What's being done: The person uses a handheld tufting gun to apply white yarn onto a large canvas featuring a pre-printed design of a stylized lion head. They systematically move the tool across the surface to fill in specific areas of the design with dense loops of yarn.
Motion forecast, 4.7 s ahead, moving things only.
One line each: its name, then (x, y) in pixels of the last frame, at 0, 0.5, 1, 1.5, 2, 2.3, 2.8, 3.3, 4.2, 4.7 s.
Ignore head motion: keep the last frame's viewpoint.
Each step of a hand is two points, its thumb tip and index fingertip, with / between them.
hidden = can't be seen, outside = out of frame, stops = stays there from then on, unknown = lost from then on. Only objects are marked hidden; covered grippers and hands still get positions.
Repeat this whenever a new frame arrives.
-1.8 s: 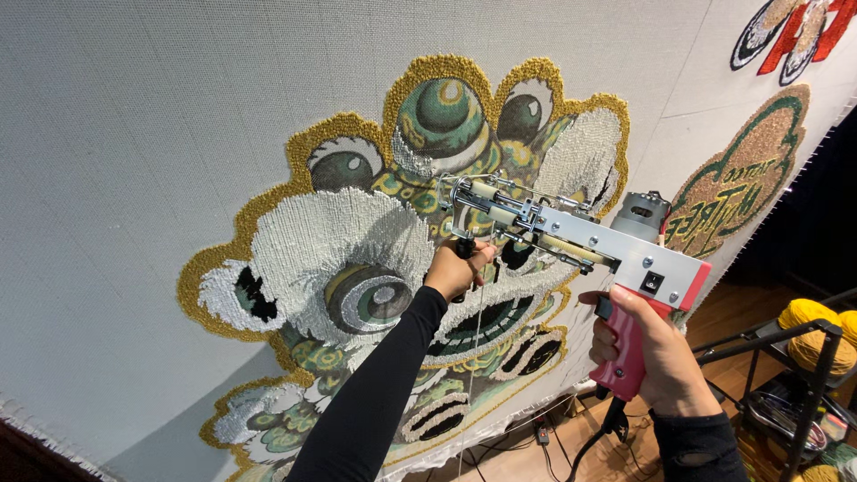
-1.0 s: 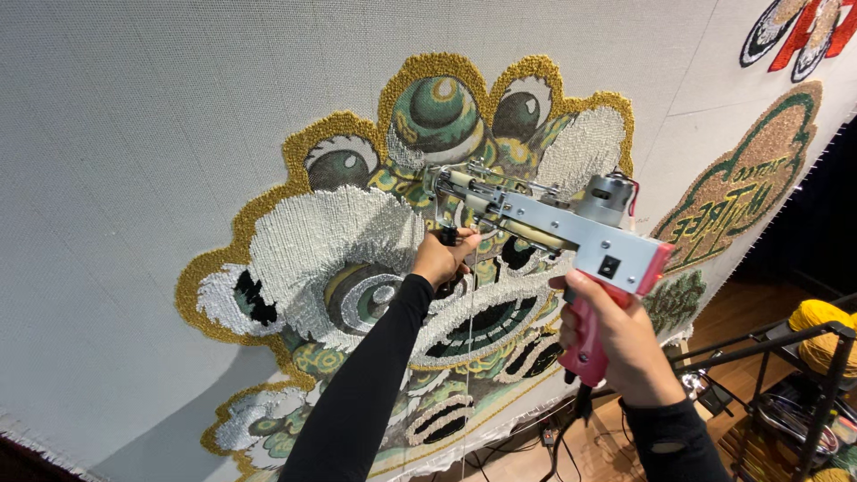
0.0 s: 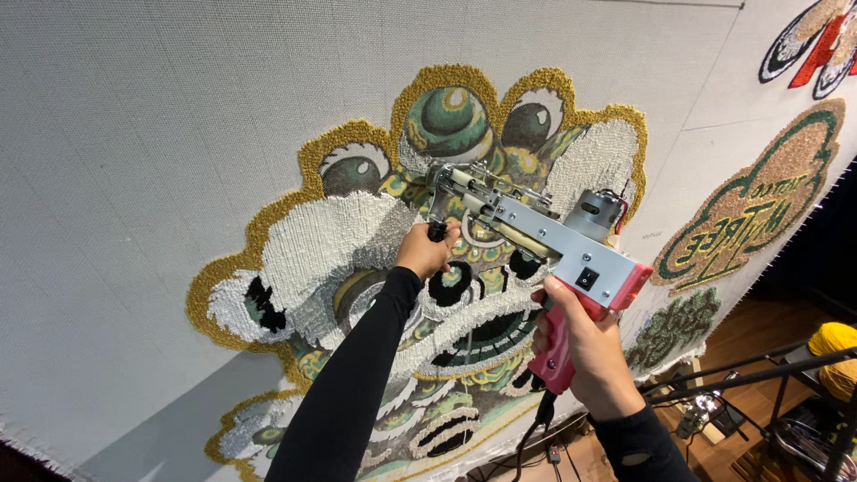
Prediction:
pink and silver tufting gun: (546, 238) (559, 239) (622, 268) (619, 274) (609, 264) (602, 259) (559, 242) (552, 243) (616, 265) (592, 271)
left hand: (458, 231)/(459, 230) (469, 230)/(469, 224) (512, 250)/(514, 249) (506, 260)/(507, 261) (499, 260)/(499, 260) (502, 256)/(500, 254) (479, 241)/(478, 237) (463, 235)/(463, 237) (505, 250)/(509, 247) (485, 280)/(487, 276)
right hand: (553, 287)/(550, 289) (562, 287)/(550, 293) (636, 316)/(619, 314) (633, 321)/(615, 328) (623, 313)/(597, 321) (617, 309)/(599, 319) (570, 291)/(564, 289) (557, 287)/(550, 297) (631, 312)/(601, 316) (647, 305)/(596, 315)

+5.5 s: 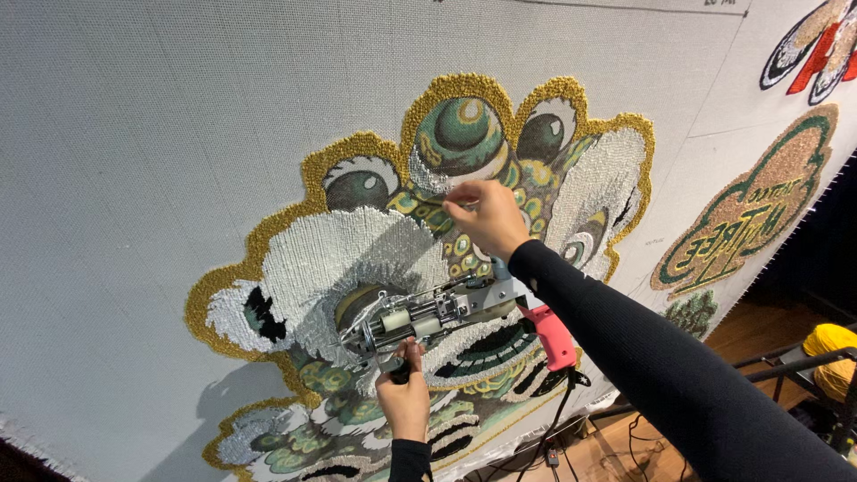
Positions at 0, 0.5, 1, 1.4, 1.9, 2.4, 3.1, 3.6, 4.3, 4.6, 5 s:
pink and silver tufting gun: (475, 305) (476, 309) (483, 318) (482, 317) (488, 328) (486, 330) (485, 329) (489, 334) (489, 333) (491, 341) (492, 348)
left hand: (414, 348)/(419, 344) (413, 352)/(415, 349) (420, 358)/(426, 360) (417, 360)/(420, 359) (422, 365)/(425, 364) (421, 370)/(423, 371) (419, 374)/(422, 367) (419, 374)/(422, 375) (415, 382)/(416, 375) (415, 384)/(417, 387) (417, 388)/(419, 390)
right hand: (447, 205)/(450, 201) (453, 197)/(460, 197) (450, 200)/(461, 201) (461, 225)/(471, 218) (458, 199)/(464, 200) (452, 208)/(456, 207) (459, 222)/(469, 221) (456, 200)/(459, 203) (454, 234)/(459, 225) (455, 241)/(462, 240) (455, 249)/(457, 248)

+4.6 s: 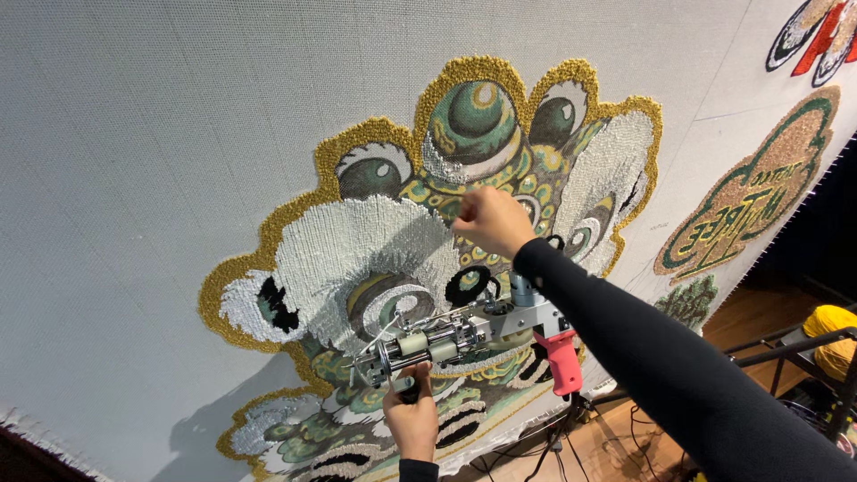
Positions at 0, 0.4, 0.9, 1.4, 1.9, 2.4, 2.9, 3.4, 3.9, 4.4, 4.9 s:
pink and silver tufting gun: (498, 324) (499, 330) (506, 342) (542, 335) (598, 352) (623, 360) (634, 353) (649, 282) (635, 262) (626, 257) (599, 242)
left hand: (424, 367)/(426, 371) (426, 371)/(427, 374) (423, 371)/(425, 381) (449, 355)/(447, 348) (501, 352)/(501, 356) (522, 360)/(513, 363) (532, 352)/(522, 352) (533, 273)/(530, 279) (525, 252)/(508, 263) (519, 250)/(513, 256) (504, 237)/(498, 246)
right hand: (461, 225)/(469, 224) (462, 233)/(464, 232) (492, 241)/(492, 240) (653, 310)/(586, 327) (658, 382)/(634, 389) (681, 394)/(661, 398) (693, 395)/(664, 393) (670, 334)/(654, 341) (649, 310)/(637, 322) (640, 303)/(623, 313) (614, 290)/(610, 299)

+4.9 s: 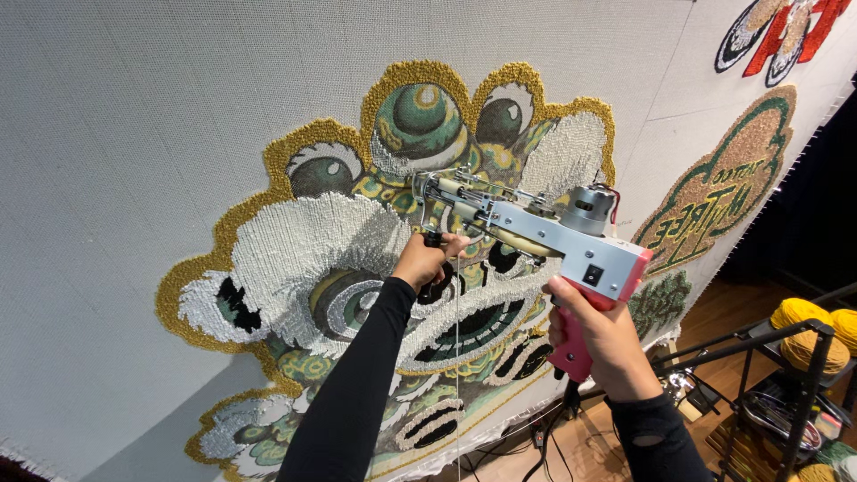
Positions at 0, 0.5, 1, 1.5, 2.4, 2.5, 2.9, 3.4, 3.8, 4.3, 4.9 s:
pink and silver tufting gun: (549, 240) (524, 233) (523, 231) (575, 250) (586, 254) (585, 254) (577, 248) (534, 229) (523, 229) (529, 232) (573, 244)
left hand: (464, 239)/(461, 248) (453, 229)/(449, 236) (453, 226)/(452, 226) (478, 242)/(482, 239) (483, 253)/(482, 265) (484, 254)/(482, 265) (482, 248)/(480, 251) (461, 231)/(460, 233) (454, 226)/(453, 227) (456, 226)/(456, 228) (479, 239)/(483, 239)
right hand: (556, 285)/(556, 295) (527, 279)/(528, 290) (528, 275)/(528, 287) (584, 295)/(566, 295) (597, 298)/(576, 304) (596, 296)/(577, 302) (589, 291)/(571, 298) (538, 277)/(538, 287) (527, 273)/(529, 279) (532, 275)/(532, 279) (582, 289)/(575, 295)

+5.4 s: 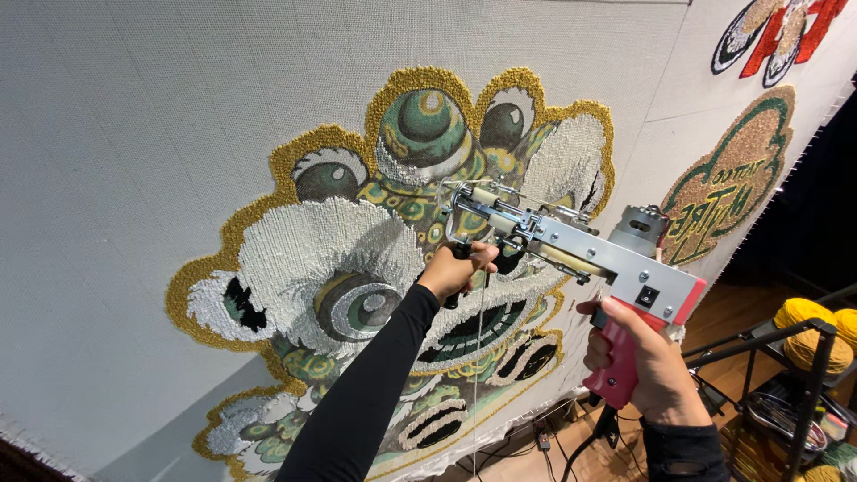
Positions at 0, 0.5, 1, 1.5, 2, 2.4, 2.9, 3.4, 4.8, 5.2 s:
pink and silver tufting gun: (597, 258) (579, 254) (550, 240) (529, 239) (529, 237) (530, 229) (530, 227) (543, 233) (589, 246) (576, 238)
left hand: (490, 251)/(491, 256) (480, 253)/(478, 266) (469, 238)/(469, 247) (454, 242)/(454, 246) (450, 233)/(447, 244) (447, 227)/(440, 246) (449, 221)/(442, 240) (462, 224)/(459, 225) (490, 248)/(494, 252) (487, 240)/(486, 243)
right hand: (607, 304)/(588, 313) (590, 297)/(570, 305) (553, 289)/(541, 296) (532, 289)/(524, 289) (525, 287)/(513, 295) (524, 279)/(515, 293) (526, 277)/(517, 289) (541, 281)/(528, 288) (600, 294)/(573, 299) (585, 287)/(575, 293)

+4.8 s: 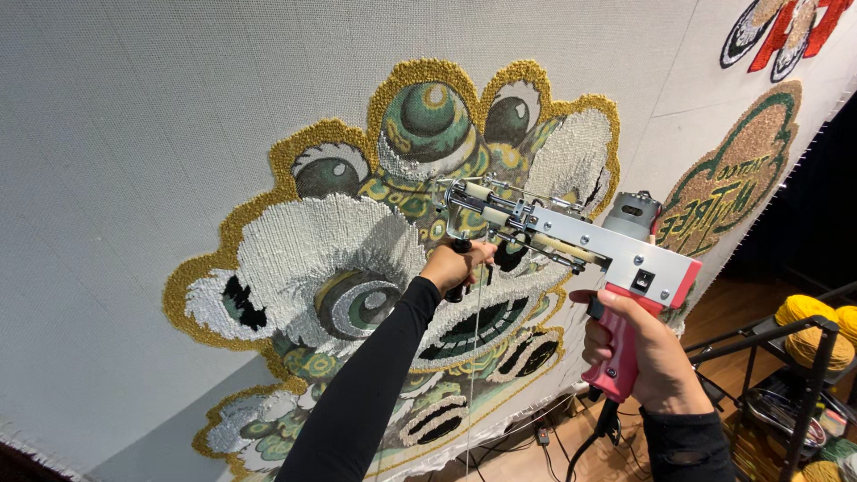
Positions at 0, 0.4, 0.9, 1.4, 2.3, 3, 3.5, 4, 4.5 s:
pink and silver tufting gun: (592, 246) (579, 238) (532, 223) (540, 226) (549, 228) (580, 233) (614, 244) (598, 239) (588, 233)
left hand: (491, 247)/(494, 251) (487, 239)/(487, 242) (455, 226)/(454, 230) (452, 224)/(449, 230) (465, 225)/(463, 226) (488, 234)/(491, 235) (505, 244)/(508, 244) (496, 246)/(497, 252) (492, 243)/(493, 251)
right hand: (604, 295)/(576, 300) (589, 289)/(578, 295) (534, 274)/(528, 281) (536, 274)/(525, 285) (549, 278)/(537, 288) (595, 288)/(576, 290) (632, 298)/(608, 302) (615, 292)/(588, 295) (603, 285)/(585, 287)

